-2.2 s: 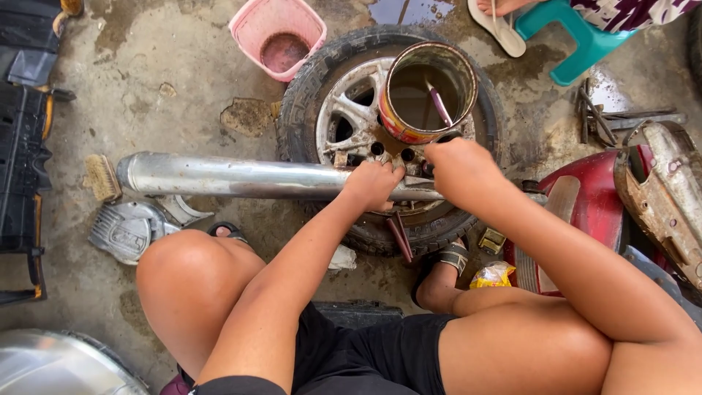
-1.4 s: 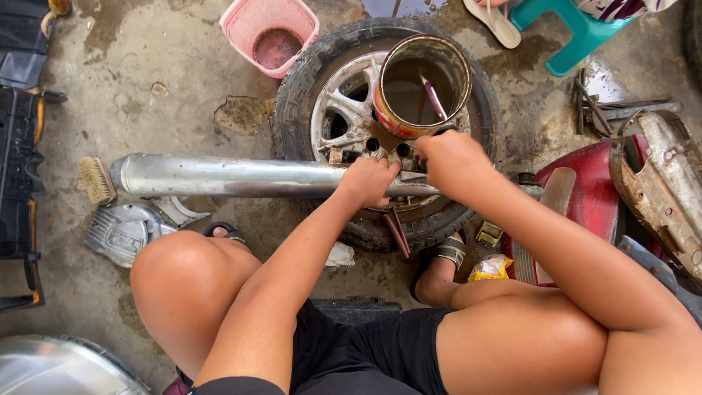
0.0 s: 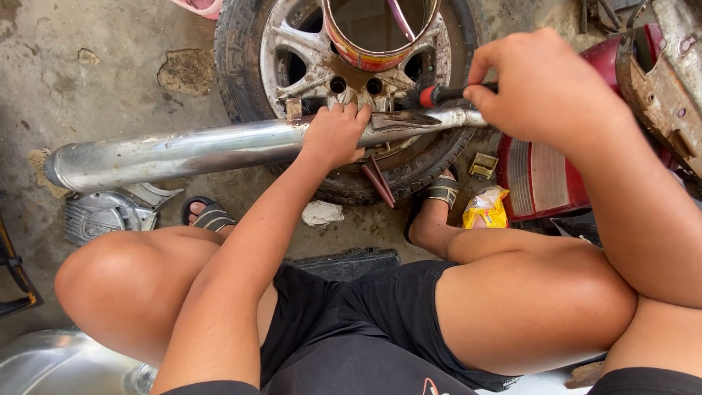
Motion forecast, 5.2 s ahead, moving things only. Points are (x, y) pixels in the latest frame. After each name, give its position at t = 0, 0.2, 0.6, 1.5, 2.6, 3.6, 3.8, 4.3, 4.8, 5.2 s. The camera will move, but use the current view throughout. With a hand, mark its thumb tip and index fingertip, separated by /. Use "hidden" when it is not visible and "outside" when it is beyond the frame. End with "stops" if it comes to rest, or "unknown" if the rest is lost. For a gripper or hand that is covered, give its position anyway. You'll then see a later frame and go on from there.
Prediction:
black brush with red collar: (450, 94) (431, 100) (414, 98) (397, 104) (393, 105) (399, 103) (393, 105) (402, 100) (394, 106) (393, 106)
right hand: (472, 92)/(478, 92) (451, 99)/(458, 104) (425, 109)/(430, 103) (414, 113)/(417, 109) (407, 106)/(402, 97) (408, 106)/(404, 93) (407, 110)/(401, 98) (411, 102)/(408, 86) (407, 107)/(402, 97) (405, 111)/(401, 97)

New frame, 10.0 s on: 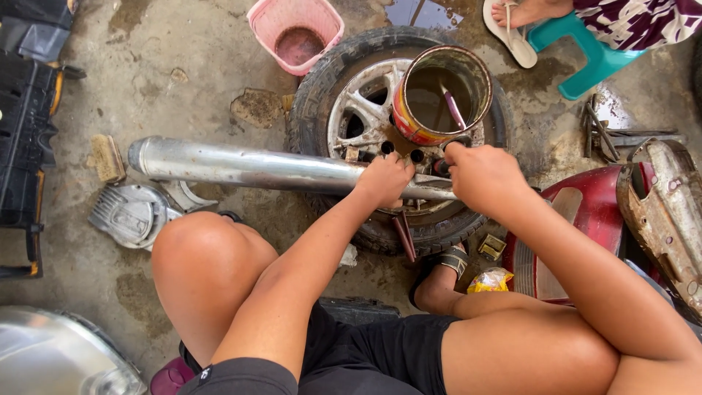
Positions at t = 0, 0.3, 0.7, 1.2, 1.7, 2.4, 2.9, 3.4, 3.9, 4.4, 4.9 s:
black brush with red collar: (445, 168) (445, 169) (444, 167) (437, 167) (441, 167) (445, 167) (473, 172) (467, 195) (446, 207) (440, 215) (442, 213)
left hand: (401, 203)/(406, 169) (401, 204)/(406, 171) (401, 203)/(405, 171) (401, 203)/(406, 170) (401, 202)/(406, 170) (401, 203)/(405, 170) (400, 203)/(407, 170) (413, 210)/(410, 174) (413, 207)/(419, 177) (398, 214)/(423, 180) (399, 210)/(417, 182)
right hand: (453, 170)/(455, 165) (451, 174)/(453, 170) (452, 170)/(454, 167) (448, 173)/(448, 169) (449, 171)/(454, 166) (451, 167)/(451, 165) (495, 175)/(493, 173) (478, 213)/(479, 205) (450, 228)/(451, 221) (436, 243)/(436, 228) (443, 249)/(446, 224)

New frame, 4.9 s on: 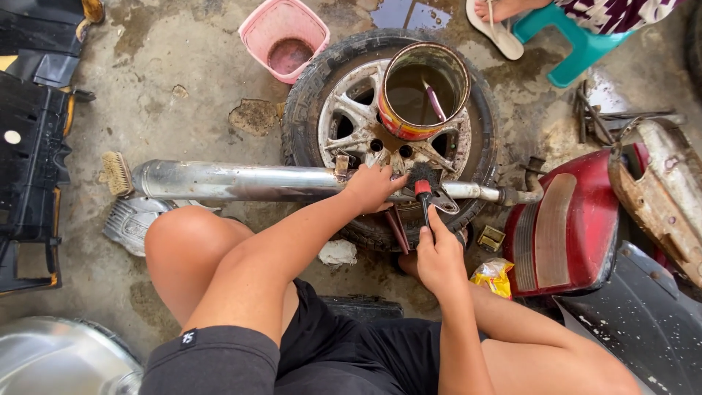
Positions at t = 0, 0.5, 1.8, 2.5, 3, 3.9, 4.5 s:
black brush with red collar: (424, 200) (444, 196) (431, 186) (435, 182) stops
right hand: (427, 234)/(430, 211) (451, 221)/(449, 207) (430, 205)/(434, 193) (424, 196)/(440, 192) (446, 202)/(444, 192) (435, 196)/(439, 191) (433, 194)/(437, 188)

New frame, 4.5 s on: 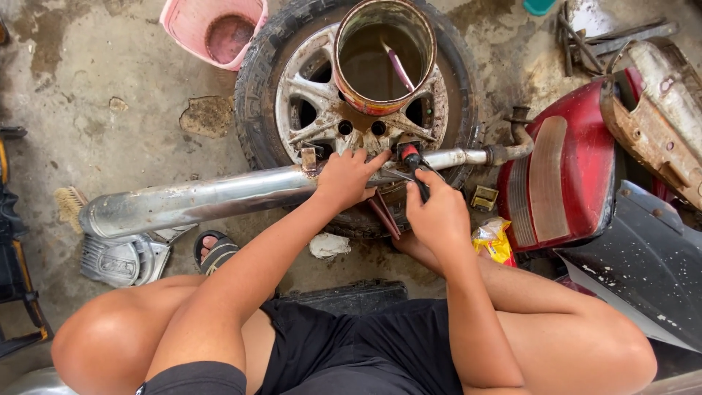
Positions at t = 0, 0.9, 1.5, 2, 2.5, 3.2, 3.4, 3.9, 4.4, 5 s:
black brush with red collar: (416, 166) (483, 160) (464, 190) (420, 175) (433, 173) (425, 149) (418, 144) stops
left hand: (375, 189)/(386, 152) (375, 181)/(379, 143) (390, 187)/(387, 149) (386, 188)/(387, 153) (387, 189)/(386, 151) (389, 182)/(382, 149) stops
right hand: (411, 185)/(416, 173) (494, 196)/(494, 172) (482, 224)/(471, 205) (416, 206)/(413, 188) (436, 200)/(434, 191) (437, 180)/(437, 176) (427, 170)/(431, 170) (423, 152)/(436, 159) (425, 161)/(441, 170) (422, 158)/(441, 170)

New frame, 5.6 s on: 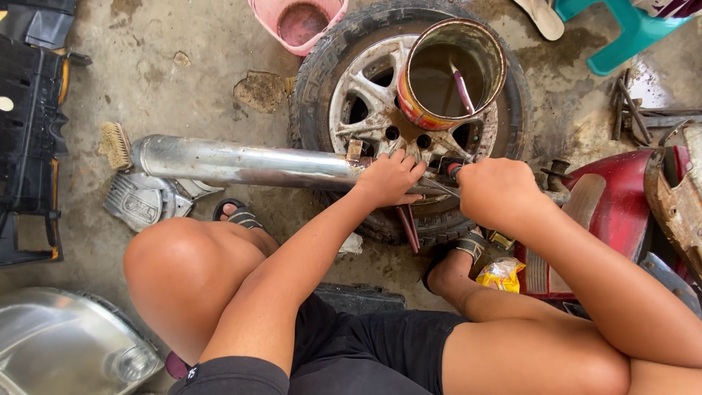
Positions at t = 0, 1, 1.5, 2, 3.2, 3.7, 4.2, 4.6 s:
black brush with red collar: (456, 170) (452, 168) (464, 181) (464, 181) (461, 173) (468, 176) (470, 176) (460, 172)
purple and white toothbrush: (462, 89) (462, 89) (458, 103) hidden (464, 91) stops
right hand: (469, 185)/(484, 202) (460, 189)/(474, 203) (455, 80)/(438, 90) (422, 92)/(427, 106) (468, 196)/(467, 185) (478, 183)/(480, 191) (485, 187)/(484, 189) (473, 186)/(478, 192)

